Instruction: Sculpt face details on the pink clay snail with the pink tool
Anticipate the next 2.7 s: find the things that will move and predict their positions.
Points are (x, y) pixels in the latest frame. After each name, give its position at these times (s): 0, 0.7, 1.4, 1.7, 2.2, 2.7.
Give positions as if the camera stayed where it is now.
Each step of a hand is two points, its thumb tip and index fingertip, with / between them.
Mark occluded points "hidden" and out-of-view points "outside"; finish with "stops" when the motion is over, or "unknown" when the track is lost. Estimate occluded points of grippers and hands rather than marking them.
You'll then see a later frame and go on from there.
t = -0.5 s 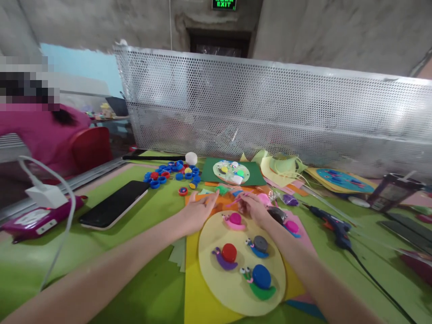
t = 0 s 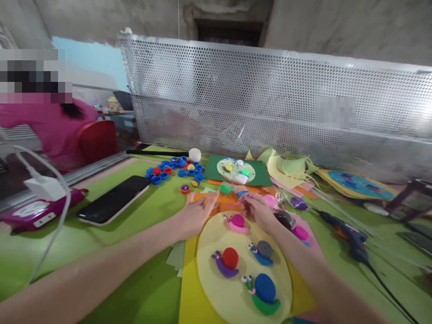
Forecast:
left hand: (214, 222)/(218, 209) (207, 205)/(219, 189) (198, 206)/(215, 183) (193, 206)/(215, 183) (192, 202)/(213, 181) (208, 199)/(212, 180)

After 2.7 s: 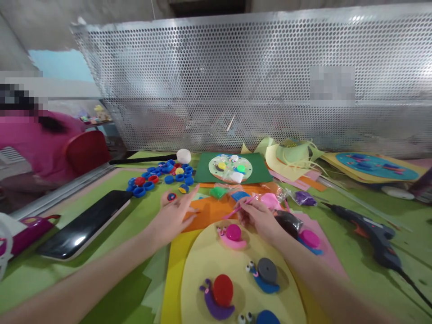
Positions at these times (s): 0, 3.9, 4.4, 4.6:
pink plastic sculpting tool: (238, 208) hidden (253, 265) (239, 271)
left hand: (195, 211)/(199, 186) (199, 232)/(206, 222) (195, 236)/(209, 223) (198, 236)/(210, 228)

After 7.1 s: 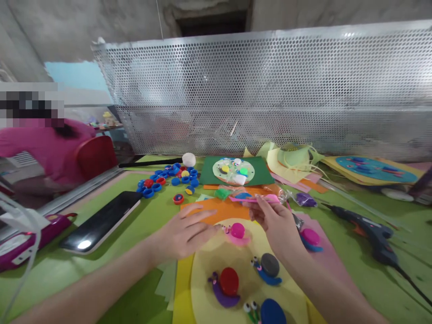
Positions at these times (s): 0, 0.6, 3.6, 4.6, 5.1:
pink plastic sculpting tool: (257, 201) (248, 210) hidden hidden hidden
left hand: (205, 232)/(222, 233) (205, 209)/(205, 202) (209, 228)/(210, 216) (210, 226)/(210, 211) (210, 229)/(206, 204)
right hand: (252, 195)/(246, 202) (242, 203)/(237, 213) unknown

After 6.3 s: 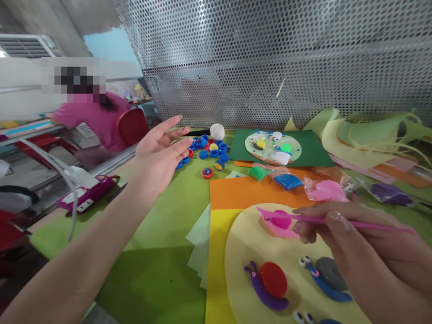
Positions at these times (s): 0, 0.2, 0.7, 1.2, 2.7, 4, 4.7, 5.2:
pink plastic sculpting tool: (334, 222) (325, 222) (338, 231) (331, 234) (336, 242) hidden (323, 231) (317, 226)
left hand: (197, 136)/(187, 117) (195, 136)/(190, 121) (232, 194)/(231, 159) (237, 202)/(234, 158) (251, 219)/(253, 182) (256, 240)/(260, 202) (253, 226)/(258, 205) (253, 221)/(261, 209)
right hand: (325, 213)/(304, 228) (317, 209)/(300, 238) (326, 225)/(304, 231) (322, 224)/(299, 240) (346, 233)/(319, 236) unknown

